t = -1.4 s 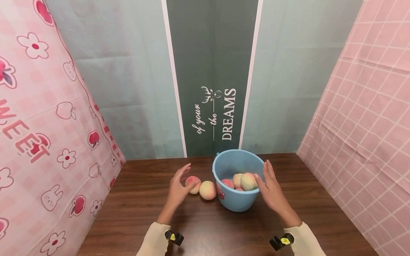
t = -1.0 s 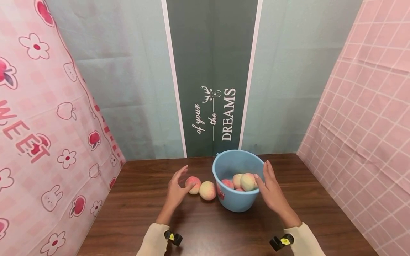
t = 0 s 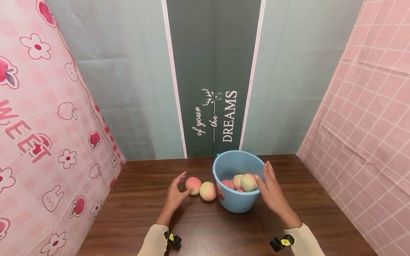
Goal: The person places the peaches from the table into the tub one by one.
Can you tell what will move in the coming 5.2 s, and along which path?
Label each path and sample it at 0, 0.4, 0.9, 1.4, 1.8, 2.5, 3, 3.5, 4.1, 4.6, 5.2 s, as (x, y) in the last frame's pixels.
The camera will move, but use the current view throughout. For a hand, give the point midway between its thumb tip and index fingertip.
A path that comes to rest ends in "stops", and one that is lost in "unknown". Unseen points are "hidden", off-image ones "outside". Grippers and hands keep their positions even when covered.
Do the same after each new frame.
pink and yellow peach: (193, 186) (193, 186) (193, 186) (194, 185) (193, 185) (192, 184) (194, 182) (194, 178) (196, 175) (198, 175) (201, 173)
left hand: (193, 182) (194, 183) (196, 186) (197, 187) (196, 187) (195, 186) (196, 182) (197, 180) (199, 177) (201, 175) (203, 175)

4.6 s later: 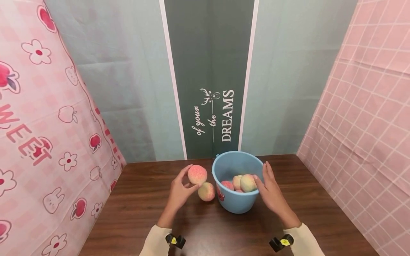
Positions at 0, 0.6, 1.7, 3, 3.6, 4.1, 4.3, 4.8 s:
pink and yellow peach: (197, 175) (199, 173) (209, 172) (218, 170) (220, 169) (225, 167) stops
left hand: (201, 176) (202, 175) (212, 173) (221, 171) (224, 170) (228, 169) (228, 169) (232, 168)

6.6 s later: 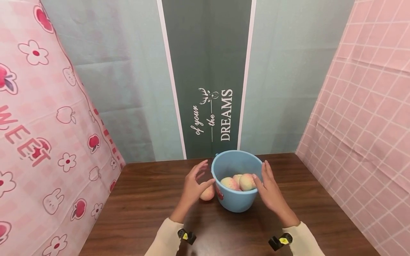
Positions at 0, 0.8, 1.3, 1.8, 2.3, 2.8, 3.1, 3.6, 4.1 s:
left hand: (214, 172) (204, 181) (204, 186) (206, 189) (210, 191) (210, 192) (210, 192) (209, 191) (207, 188)

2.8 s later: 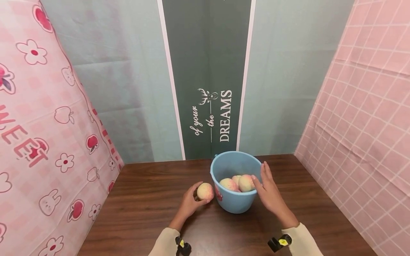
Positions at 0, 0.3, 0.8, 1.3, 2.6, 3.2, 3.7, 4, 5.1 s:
pale yellow peach: (206, 192) (206, 192) (204, 191) (203, 188) (202, 183) (201, 180) (201, 176) (201, 172) (202, 166)
left hand: (210, 193) (209, 193) (208, 192) (206, 188) (205, 183) (204, 180) (204, 176) (204, 173) (206, 166)

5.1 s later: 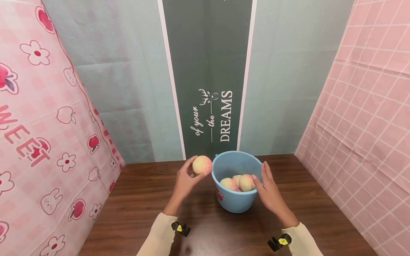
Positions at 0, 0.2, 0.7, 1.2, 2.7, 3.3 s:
pale yellow peach: (202, 166) (203, 165) (208, 162) (213, 162) (226, 162) (229, 163)
left hand: (206, 166) (207, 165) (211, 162) (216, 162) (230, 162) (234, 163)

